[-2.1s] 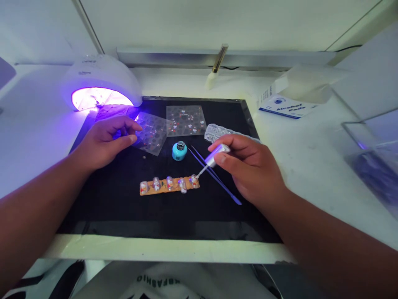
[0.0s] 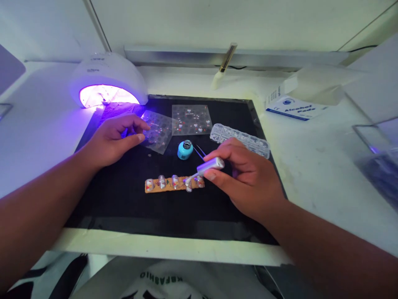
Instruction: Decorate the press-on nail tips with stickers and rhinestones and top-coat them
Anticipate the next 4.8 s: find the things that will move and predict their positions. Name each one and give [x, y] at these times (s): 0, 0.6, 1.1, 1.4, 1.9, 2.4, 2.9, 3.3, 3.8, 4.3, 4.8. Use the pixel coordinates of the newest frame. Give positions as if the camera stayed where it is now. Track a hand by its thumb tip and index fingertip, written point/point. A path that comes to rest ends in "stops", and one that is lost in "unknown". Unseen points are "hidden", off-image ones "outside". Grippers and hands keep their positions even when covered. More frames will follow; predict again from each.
silver-capped top-coat brush: [206, 168] [209, 165] [208, 168] [208, 176] [210, 175] [214, 168] [212, 169] [213, 172] [209, 170] [209, 164] [213, 168]

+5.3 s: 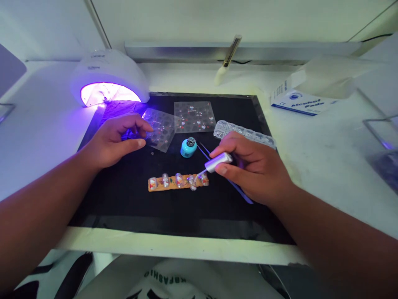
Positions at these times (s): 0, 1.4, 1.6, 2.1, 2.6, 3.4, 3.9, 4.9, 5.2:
silver-capped top-coat brush: [215, 164] [224, 161] [227, 168] [222, 159] [223, 165] [230, 165] [230, 164] [224, 156] [224, 154]
right hand: [246, 166]/[246, 163] [256, 162]/[256, 162] [258, 167]/[257, 164] [254, 160]/[256, 160] [254, 165]/[255, 165] [259, 163]/[261, 163] [259, 163]/[261, 163] [257, 155]/[256, 157] [256, 155]/[256, 156]

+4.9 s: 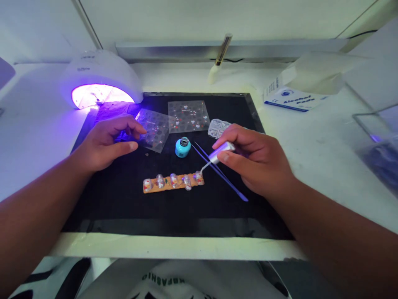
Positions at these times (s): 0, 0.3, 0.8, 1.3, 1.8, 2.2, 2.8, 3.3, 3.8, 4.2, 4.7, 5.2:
silver-capped top-coat brush: [218, 155] [217, 154] [217, 153] [217, 152] [218, 160] [219, 162] [216, 160] [218, 160] [222, 156] [218, 155] [226, 154] [219, 162]
right hand: [250, 154]/[249, 155] [249, 153]/[250, 154] [249, 150]/[250, 153] [248, 148]/[250, 153] [248, 157]/[249, 159] [249, 158]/[251, 161] [246, 159]/[249, 162] [248, 158]/[250, 161] [252, 154]/[254, 158] [249, 153]/[250, 157] [254, 151]/[259, 152] [253, 160]/[253, 163]

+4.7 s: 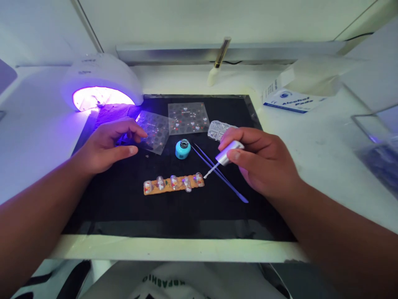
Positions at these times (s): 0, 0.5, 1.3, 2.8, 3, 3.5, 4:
silver-capped top-coat brush: [226, 156] [219, 164] [220, 156] [198, 172] [200, 169] [199, 168] [196, 169]
right hand: [254, 153]/[259, 154] [253, 162]/[253, 165] [255, 156]/[256, 158] [228, 172]/[228, 170] [232, 167]/[231, 164] [230, 167]/[230, 165] [230, 168]/[229, 166]

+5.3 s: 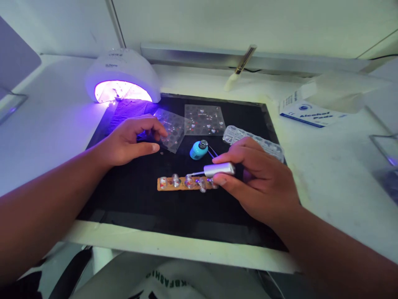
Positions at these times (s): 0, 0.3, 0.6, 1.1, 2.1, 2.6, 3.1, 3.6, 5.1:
silver-capped top-coat brush: [214, 170] [211, 176] [212, 184] [208, 176] [211, 185] [216, 184] [219, 182] [219, 179] [222, 189]
right hand: [246, 172]/[247, 169] [244, 177]/[243, 175] [245, 183]/[246, 181] [240, 180]/[239, 176] [246, 185]/[246, 184] [249, 185]/[247, 183] [252, 184]/[251, 181] [253, 180]/[248, 179] [250, 191]/[251, 191]

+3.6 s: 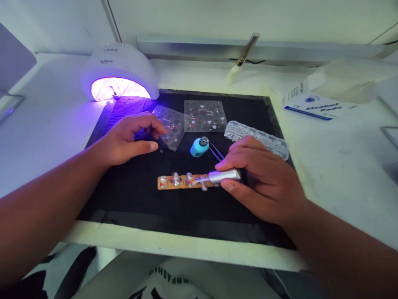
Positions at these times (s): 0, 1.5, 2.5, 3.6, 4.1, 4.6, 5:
silver-capped top-coat brush: [220, 177] [222, 188] [219, 196] [216, 184] [218, 173] stops
right hand: [255, 178]/[250, 177] [252, 189]/[253, 190] [253, 196]/[252, 194] [251, 185]/[250, 183] [252, 175]/[250, 174] [253, 174]/[253, 173] [253, 174]/[255, 175]

